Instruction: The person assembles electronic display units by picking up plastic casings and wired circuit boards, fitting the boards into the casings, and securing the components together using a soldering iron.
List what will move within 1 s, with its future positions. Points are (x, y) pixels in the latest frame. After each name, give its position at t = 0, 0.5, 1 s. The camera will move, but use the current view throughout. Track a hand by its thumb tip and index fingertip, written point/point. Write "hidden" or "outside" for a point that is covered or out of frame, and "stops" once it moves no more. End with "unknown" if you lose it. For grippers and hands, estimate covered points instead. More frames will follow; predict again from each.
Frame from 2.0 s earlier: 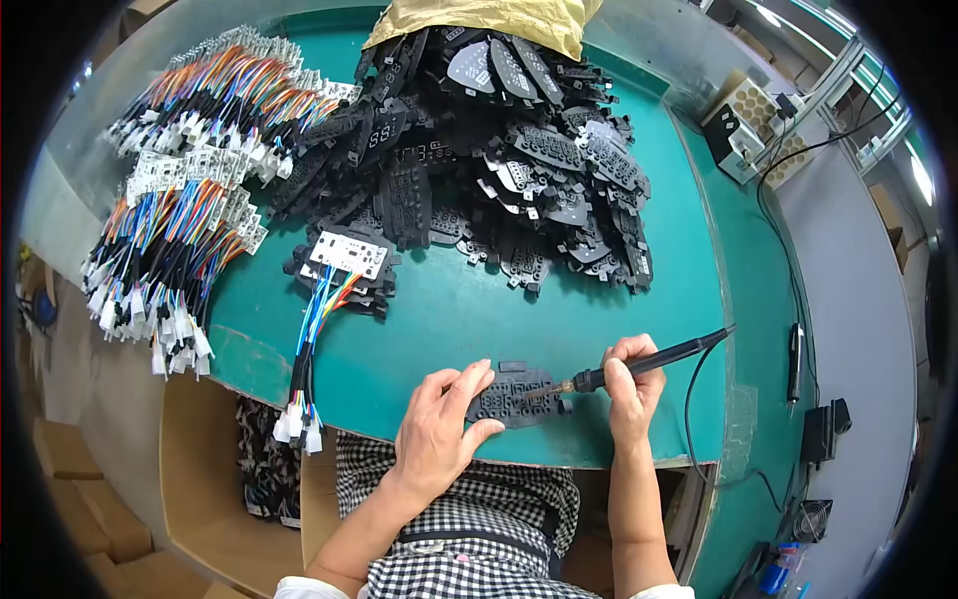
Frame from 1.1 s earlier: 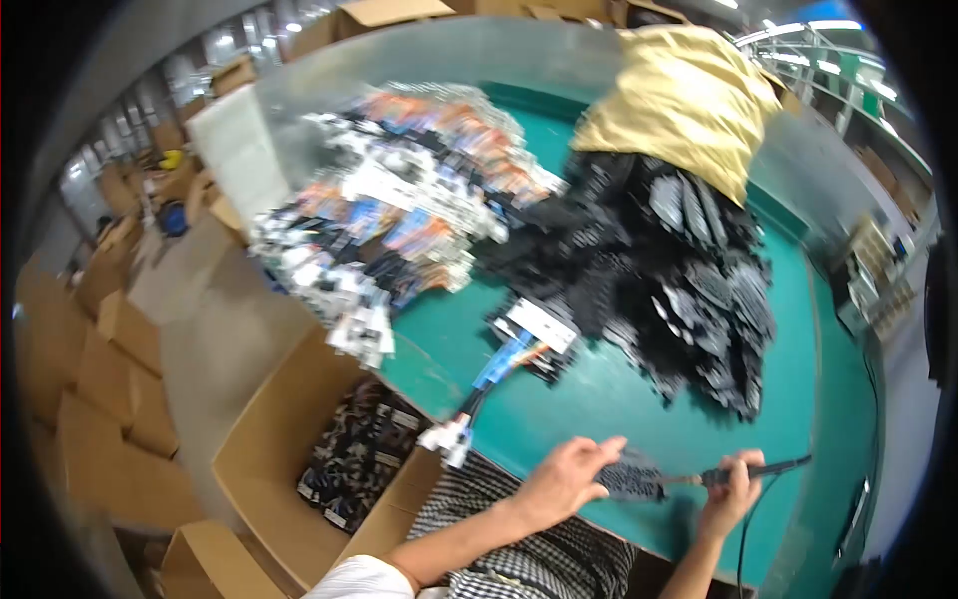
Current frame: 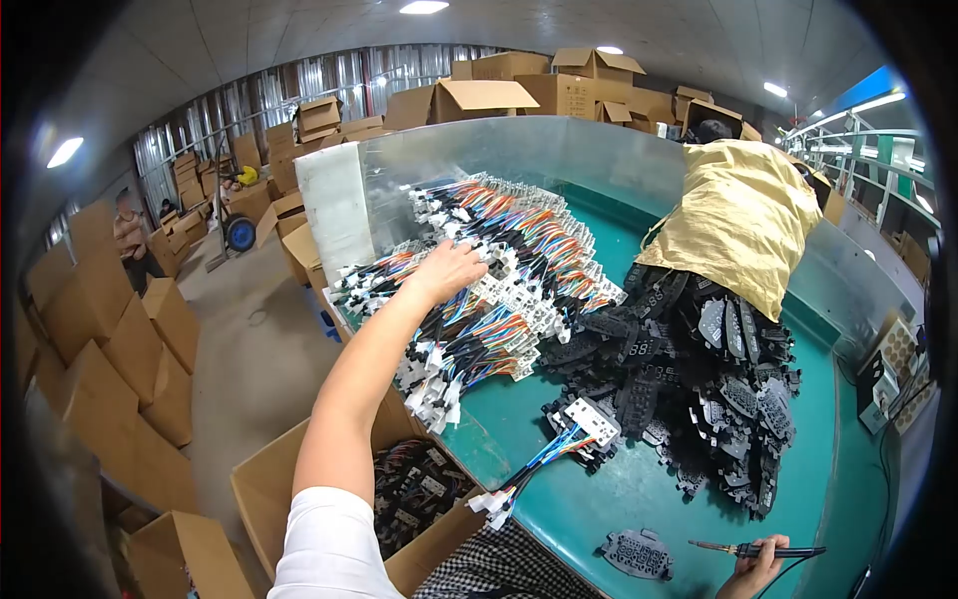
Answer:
white circuit board with colored wires: (498, 262) (478, 257) (472, 219)
left hand: (468, 273)/(474, 272) (442, 258)/(459, 244) (426, 224)/(442, 192)

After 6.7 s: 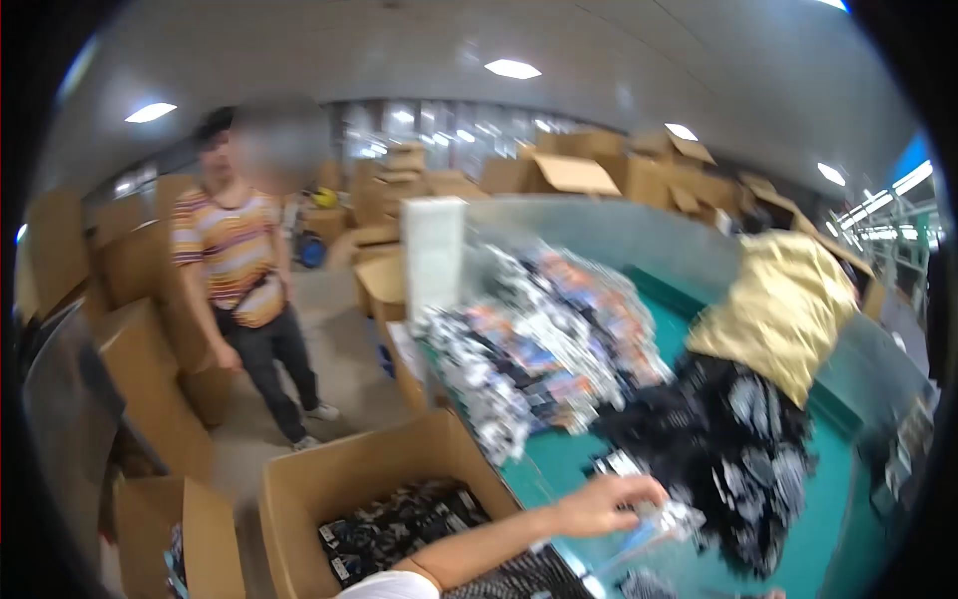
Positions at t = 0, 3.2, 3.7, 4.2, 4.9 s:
black plastic casing: (647, 586) hidden hidden (655, 581) (670, 581)
white circuit board with colored wires: (675, 520) hidden hidden (651, 585) (658, 585)

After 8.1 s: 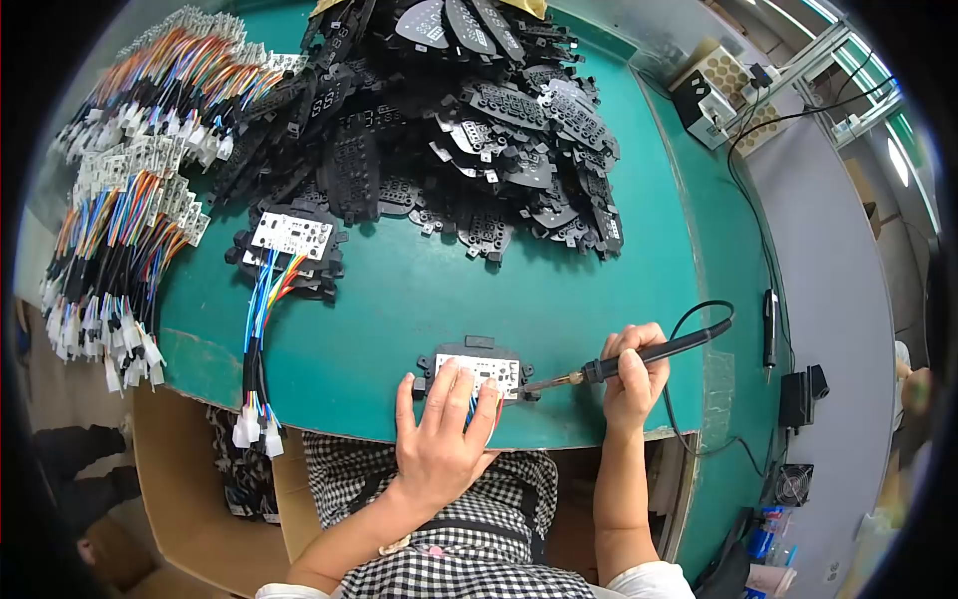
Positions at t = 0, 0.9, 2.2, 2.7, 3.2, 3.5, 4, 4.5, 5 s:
black soldering iron: (629, 361) (625, 362) (631, 367) (616, 327) (613, 327) (612, 327) (613, 329) (612, 329) (622, 336)
right hand: (628, 348)/(629, 348) (622, 353)/(624, 350) (628, 357)/(634, 354) (608, 319)/(610, 316) (605, 321)/(606, 317) (605, 320)/(604, 317) (603, 323)/(605, 320) (603, 325)/(605, 320) (614, 328)/(617, 326)

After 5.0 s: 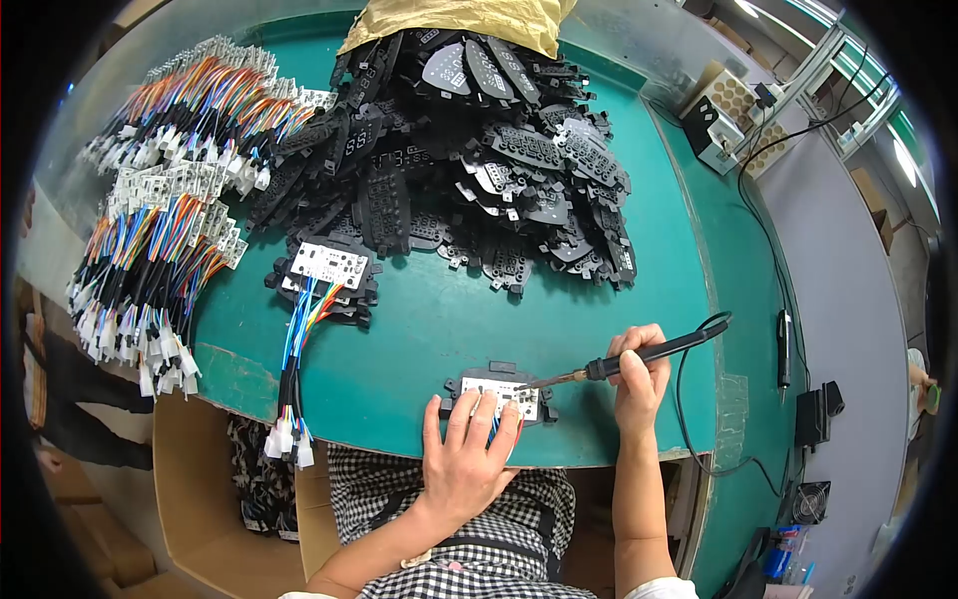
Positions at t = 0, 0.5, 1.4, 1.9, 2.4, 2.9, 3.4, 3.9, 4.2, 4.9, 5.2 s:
black soldering iron: (632, 359) (602, 348) (582, 349) (582, 350) (582, 350) (608, 349) (601, 359) (593, 361) stops
right hand: (625, 352)/(628, 350) (586, 345)/(592, 342) (561, 347)/(569, 343) unknown

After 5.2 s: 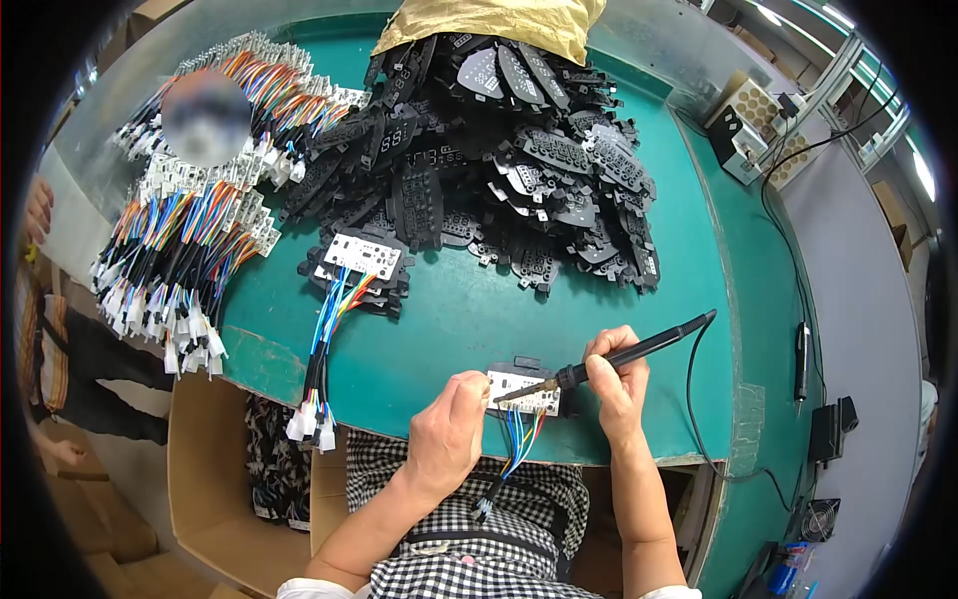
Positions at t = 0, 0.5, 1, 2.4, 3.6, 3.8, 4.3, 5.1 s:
black soldering iron: (611, 361) (613, 363) (657, 346) (689, 343) (692, 350) (694, 350) (692, 339) (706, 344)
black plastic casing: (524, 391) (524, 390) (523, 396) (363, 259) stops
white circuit board with colored wires: (524, 394) (524, 393) (523, 397) (362, 253) stops
black plastic casing: (341, 135) (341, 135) (341, 135) (341, 135) (350, 130) (353, 129) (363, 122) (413, 96)
left hand: (479, 398)/(483, 386) (479, 400)/(482, 389) (469, 406)/(475, 377) (308, 245)/(305, 231) (357, 199)/(371, 121) (354, 193)/(377, 119) (349, 176)/(372, 123) (370, 138)/(425, 87)
right hand: (589, 360)/(598, 355) (594, 360)/(604, 356) (677, 330)/(669, 338) (704, 327)/(696, 344) (712, 333)/(704, 347) (713, 333)/(704, 347) (714, 329)/(706, 329) (726, 332)/(720, 337)

